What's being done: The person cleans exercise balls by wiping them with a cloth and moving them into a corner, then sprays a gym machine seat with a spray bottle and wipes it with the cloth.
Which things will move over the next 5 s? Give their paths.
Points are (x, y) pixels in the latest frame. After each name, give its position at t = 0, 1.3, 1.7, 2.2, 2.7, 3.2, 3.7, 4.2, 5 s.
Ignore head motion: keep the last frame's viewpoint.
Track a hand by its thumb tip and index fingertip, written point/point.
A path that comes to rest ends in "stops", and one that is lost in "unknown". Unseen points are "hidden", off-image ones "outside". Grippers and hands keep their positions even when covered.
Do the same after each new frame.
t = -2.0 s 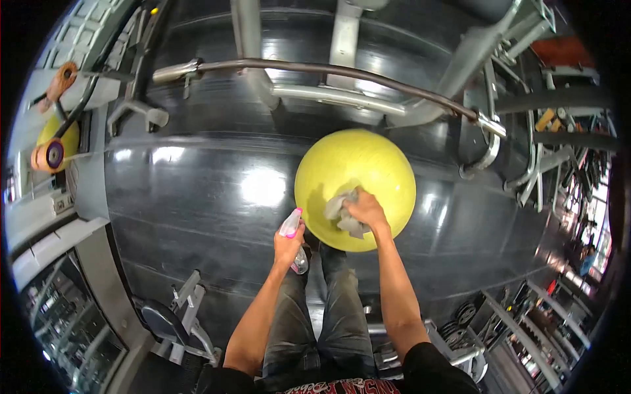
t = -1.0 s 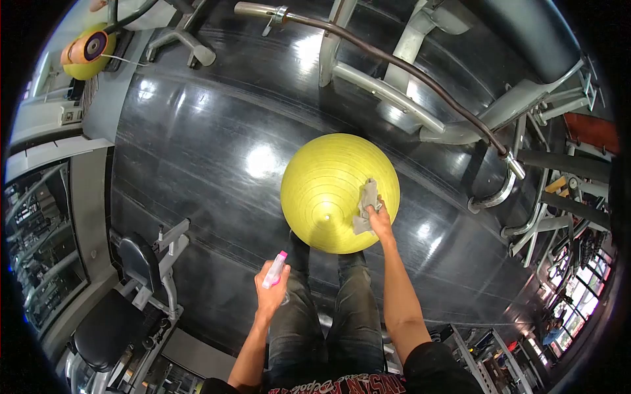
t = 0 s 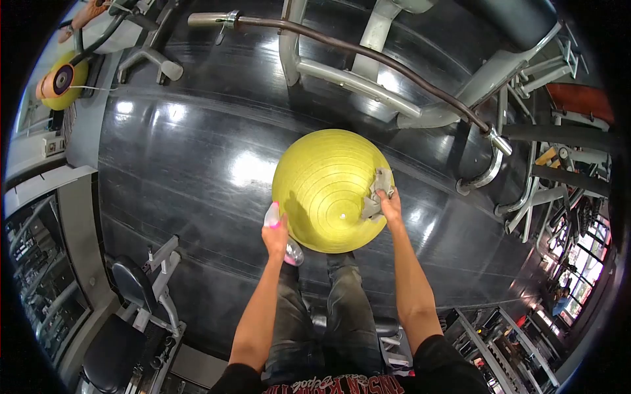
large yellow exercise ball: (332, 190) (338, 175) (335, 178) (334, 172) (341, 178) (341, 172) (341, 185) (335, 187) (340, 194)
clear spray bottle with pink nozzle: (282, 235) (304, 201) (290, 208) (287, 192) (306, 207) (301, 189) (300, 221) (291, 221) (295, 238)
grey cleaning cloth: (378, 194) (350, 188) (371, 142) (370, 168) (386, 134) (356, 221) (373, 146) (354, 172) (320, 145)
left hand: (288, 215)/(280, 209) (315, 184)/(307, 176) (302, 193)/(291, 182) (299, 173)/(286, 171) (318, 189)/(297, 178) (310, 170)/(297, 172) (310, 208)/(296, 196) (301, 208)/(286, 198) (304, 228)/(288, 216)
right hand: (379, 189)/(383, 184) (348, 206)/(337, 201) (387, 161)/(374, 143) (377, 188)/(366, 172) (387, 152)/(388, 136) (356, 235)/(350, 221) (372, 164)/(369, 148) (366, 186)/(354, 180) (329, 160)/(316, 152)

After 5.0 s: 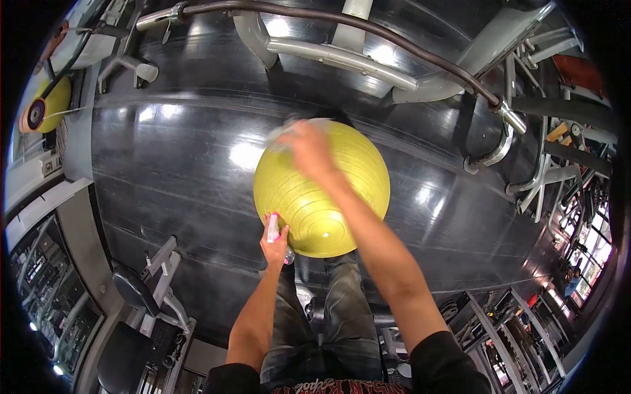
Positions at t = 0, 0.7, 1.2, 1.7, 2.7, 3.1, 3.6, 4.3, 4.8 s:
large yellow exercise ball: (322, 188) (317, 189) (330, 184) (315, 189) (317, 167) (323, 164) (318, 163) (326, 160) (332, 161)
clear spray bottle with pink nozzle: (279, 238) (273, 239) (300, 232) (271, 238) (276, 190) (292, 180) (276, 181) (277, 182) (286, 185)
grey cleaning cloth: (289, 136) (390, 196) (284, 175) (341, 138) (341, 169) (358, 143) (347, 206) (351, 234) (330, 185)
left hand: (287, 227)/(270, 215) (282, 228)/(264, 216) (314, 223)/(291, 211) (281, 228)/(263, 217) (287, 167)/(270, 168) (305, 158)/(285, 160) (290, 157)/(272, 160) (294, 167)/(283, 161) (312, 177)/(297, 157)
right hand: (302, 152)/(285, 144) (387, 187)/(387, 175) (289, 190)/(284, 192) (355, 139)/(352, 132) (338, 194)/(327, 180) (357, 152)/(360, 135) (361, 208)/(348, 199) (355, 230)/(359, 219) (337, 203)/(330, 189)

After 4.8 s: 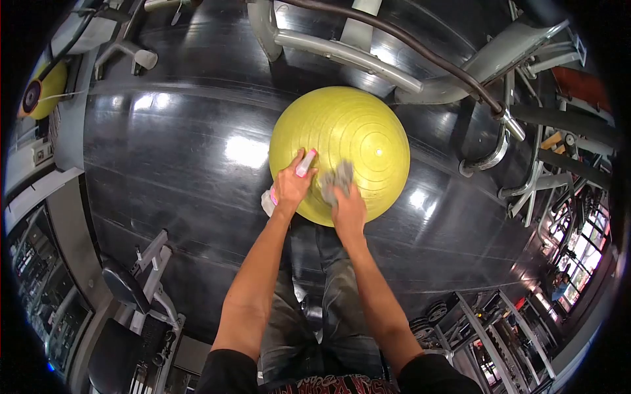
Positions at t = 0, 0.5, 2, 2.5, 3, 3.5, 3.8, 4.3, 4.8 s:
large yellow exercise ball: (339, 157) (345, 162) (313, 169) (317, 157) (316, 160) (300, 189) (242, 263) (46, 275) hidden
clear spray bottle with pink nozzle: (291, 179) (303, 194) (251, 219) (245, 199) (240, 187) (193, 246) (149, 347) (96, 356) (56, 325)
grey cleaning cloth: (336, 181) (369, 142) (395, 197) (396, 161) (395, 161) (424, 171) (488, 153) hidden hidden
left hand: (318, 172)/(303, 151) (321, 191)/(307, 169) (253, 201)/(241, 191) (249, 177)/(242, 171) (243, 160)/(245, 165) (190, 212)/(197, 206) (129, 327)/(124, 300) (76, 341)/(72, 323) (42, 311)/(42, 300)
right hand: (343, 199)/(337, 185) (375, 159)/(376, 143) (397, 198)/(401, 191) (394, 158)/(399, 160) (389, 157)/(384, 157) (420, 167)/(411, 159) (485, 180)/(465, 151) unknown

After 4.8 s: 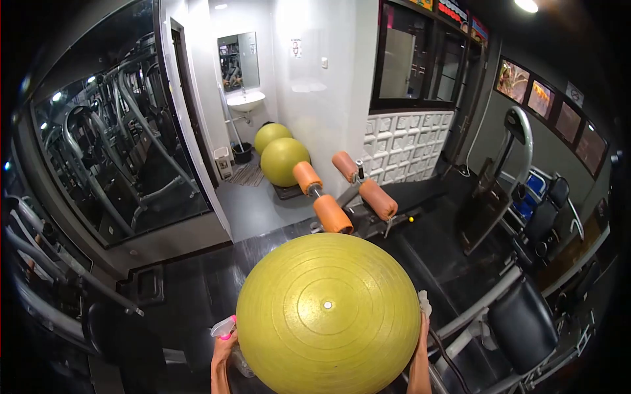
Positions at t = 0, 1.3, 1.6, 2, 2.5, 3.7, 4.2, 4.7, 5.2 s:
large yellow exercise ball: (328, 315) (269, 189) (267, 172) (265, 159) (264, 141) (272, 138) (276, 137) stops
clear spray bottle with pink nozzle: (233, 347) (202, 171) (208, 151) (214, 136) (220, 116) (256, 105) (260, 104) (273, 98) (275, 102)
grey cleaning cloth: (425, 304) (307, 145) (304, 136) (300, 126) (288, 112) (284, 121) (289, 113) (286, 103) (289, 107)
left hand: (239, 329)/(236, 320) (207, 162)/(206, 162) (212, 144)/(212, 145) (217, 131)/(216, 132) (225, 113)/(225, 114) (262, 104)/(263, 106) (266, 104)/(268, 106) (277, 98)/(279, 100) (279, 102)/(281, 103)
right hand: (421, 308)/(418, 301) (303, 144)/(305, 147) (298, 136)/(300, 138) (296, 125)/(296, 127) (285, 111)/(287, 114) (283, 119)/(287, 123) (288, 111)/(291, 115) (284, 102)/(287, 103) (287, 106)/(290, 108)

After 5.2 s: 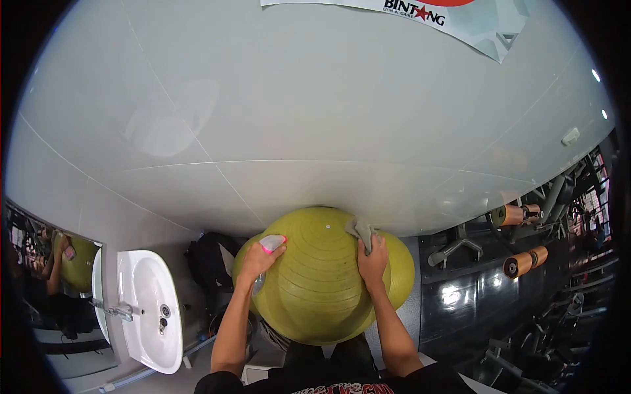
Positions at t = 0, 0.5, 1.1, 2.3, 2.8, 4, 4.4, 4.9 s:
large yellow exercise ball: (317, 276) (324, 276) (334, 274) stops
clear spray bottle with pink nozzle: (264, 260) (257, 268) (302, 335) (526, 324) (550, 320) (554, 345) (554, 350) (551, 375)
grey cleaning cloth: (361, 233) (388, 228) (427, 286) (509, 359) (509, 355) (558, 342) (557, 344) (555, 365)
left hand: (284, 248)/(280, 241) (276, 254)/(273, 246) (323, 323)/(322, 312) (525, 330)/(529, 323) (548, 325)/(550, 325) (556, 345)/(553, 346) (556, 349)/(554, 349) (552, 374)/(555, 366)
right hand: (361, 242)/(369, 234) (387, 231)/(392, 218) (433, 287)/(437, 278) (510, 362)/(509, 358) (513, 360)/(507, 361) (558, 346)/(557, 345) (558, 353)/(562, 349) (549, 374)/(553, 369)

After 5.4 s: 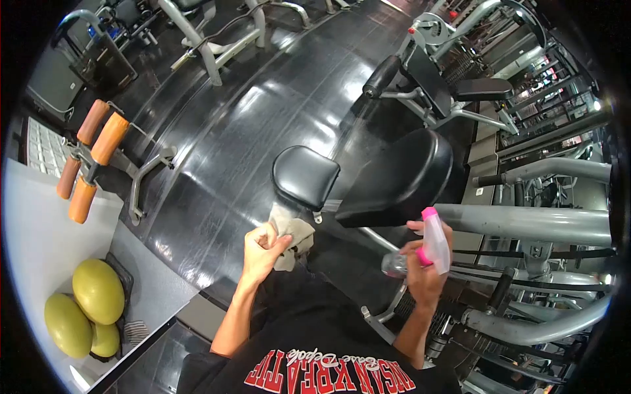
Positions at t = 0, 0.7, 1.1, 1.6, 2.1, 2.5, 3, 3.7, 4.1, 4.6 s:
clear spray bottle with pink nozzle: (418, 254) (456, 216) (456, 206) (461, 208) (469, 209) (481, 209) (479, 215) (470, 219) (470, 212) (477, 218)
grey cleaning cloth: (292, 236) (386, 157) (393, 159) (421, 131) (459, 138) (433, 180) (437, 173) (346, 219) (420, 191) (423, 121)
left hand: (291, 241)/(277, 246) (387, 162)/(383, 147) (395, 161)/(391, 146) (420, 145)/(426, 137) (455, 150)/(463, 144) (435, 217)/(446, 209) (449, 208)/(455, 201) (357, 217)/(347, 207) (434, 214)/(446, 199) (451, 145)/(456, 144)
right hand: (413, 248)/(423, 221) (451, 193)/(454, 189) (451, 185)/(453, 180) (458, 187)/(460, 185) (470, 190)/(472, 184) (486, 194)/(488, 188) (483, 199)/(486, 191) (474, 200)/(474, 194) (473, 196)/(474, 189) (480, 200)/(481, 193)

